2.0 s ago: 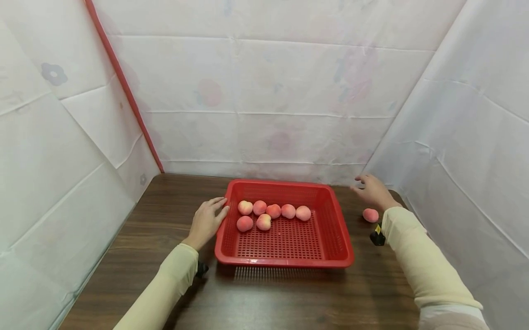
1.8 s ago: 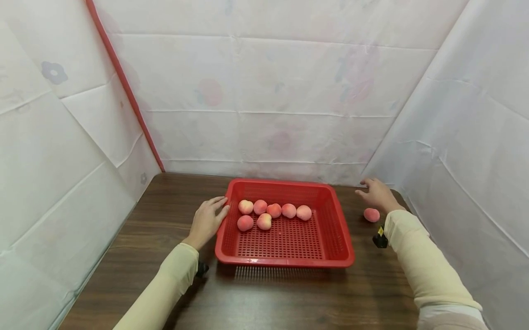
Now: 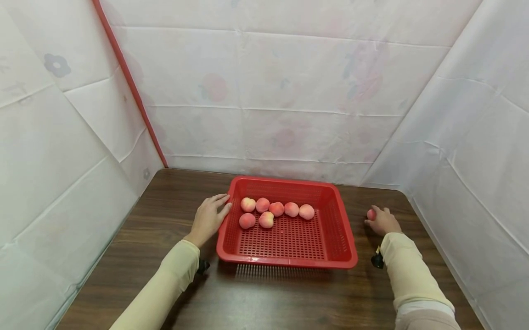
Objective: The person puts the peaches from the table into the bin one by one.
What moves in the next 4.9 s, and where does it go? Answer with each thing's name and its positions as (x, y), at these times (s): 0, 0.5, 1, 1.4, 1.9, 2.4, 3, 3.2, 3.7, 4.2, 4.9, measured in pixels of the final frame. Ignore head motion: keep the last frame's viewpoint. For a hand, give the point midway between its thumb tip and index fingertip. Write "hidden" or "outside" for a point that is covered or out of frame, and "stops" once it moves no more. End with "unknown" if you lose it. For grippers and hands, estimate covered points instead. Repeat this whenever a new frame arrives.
pink peach: (374, 214) (373, 217) (375, 217) (378, 211) (378, 203) (368, 190) (359, 182) (353, 179) (339, 176) (323, 181) (301, 197)
right hand: (364, 215) (366, 216) (369, 216) (371, 209) (369, 201) (360, 189) (350, 181) (344, 178) (328, 174) (311, 181) (291, 200)

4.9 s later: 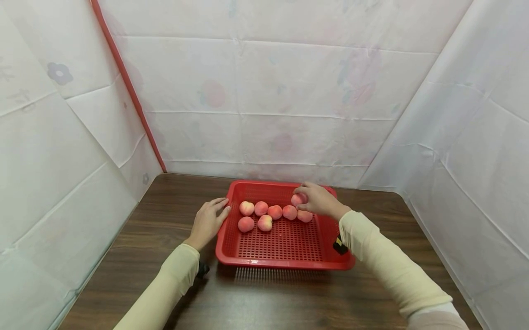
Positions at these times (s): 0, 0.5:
pink peach: (298, 200) (290, 211)
right hand: (289, 203) (282, 214)

